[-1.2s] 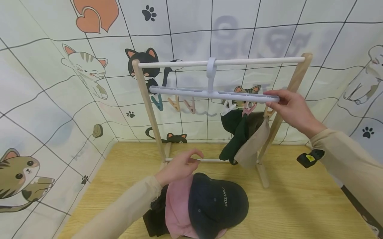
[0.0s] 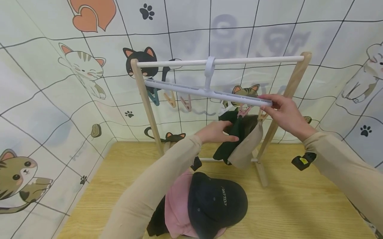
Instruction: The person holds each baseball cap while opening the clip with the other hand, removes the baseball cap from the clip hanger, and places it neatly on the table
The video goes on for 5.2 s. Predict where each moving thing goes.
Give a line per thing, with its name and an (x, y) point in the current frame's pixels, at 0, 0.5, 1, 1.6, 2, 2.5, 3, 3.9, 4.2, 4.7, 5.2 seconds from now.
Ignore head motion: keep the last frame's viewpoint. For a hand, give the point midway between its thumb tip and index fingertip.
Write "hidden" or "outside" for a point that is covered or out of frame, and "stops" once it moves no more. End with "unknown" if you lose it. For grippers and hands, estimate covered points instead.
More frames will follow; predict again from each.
pale lavender clip hanger: (208, 94) (208, 93) (209, 95) (215, 91) (214, 91) (214, 91) (217, 91) (219, 88) (221, 88) (225, 89) (228, 89)
dark green baseball cap: (229, 139) (227, 143) (228, 151) (226, 151) (224, 151) (222, 156) (215, 155) (212, 151) (216, 160) (232, 189) (238, 203)
left hand: (238, 132) (238, 128) (237, 131) (235, 133) (233, 133) (229, 138) (216, 134) (207, 135) (211, 143) (230, 170) (223, 194)
right hand: (263, 102) (262, 103) (256, 112) (249, 117) (248, 116) (250, 117) (253, 115) (258, 119) (267, 114) (269, 115) (272, 116)

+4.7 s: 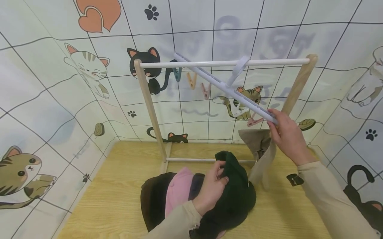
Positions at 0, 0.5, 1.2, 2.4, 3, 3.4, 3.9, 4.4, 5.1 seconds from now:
pale lavender clip hanger: (228, 90) (231, 90) (230, 89) (211, 95) (199, 95) stops
dark green baseball cap: (233, 191) (239, 205) (233, 207) stops
beige baseball cap: (260, 153) (260, 153) (260, 153) (260, 153) (242, 160) (241, 157) (239, 156) (238, 157) (237, 165)
left hand: (232, 171) (225, 195) (209, 197) (238, 157) (254, 146) (249, 144) (248, 145) (247, 146) (236, 149)
right hand: (272, 117) (275, 118) (278, 125) (276, 108) (259, 114) (258, 119) (258, 122) (254, 124) (253, 121)

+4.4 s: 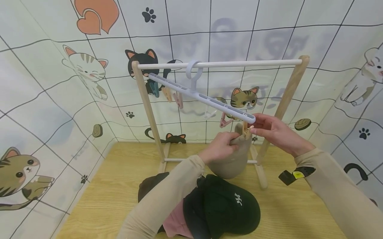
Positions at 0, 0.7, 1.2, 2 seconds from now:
beige baseball cap: (232, 155) (230, 160) (215, 152) (220, 146)
left hand: (243, 145) (233, 148) (217, 137) (220, 131)
right hand: (250, 124) (249, 121) (254, 119) (259, 123)

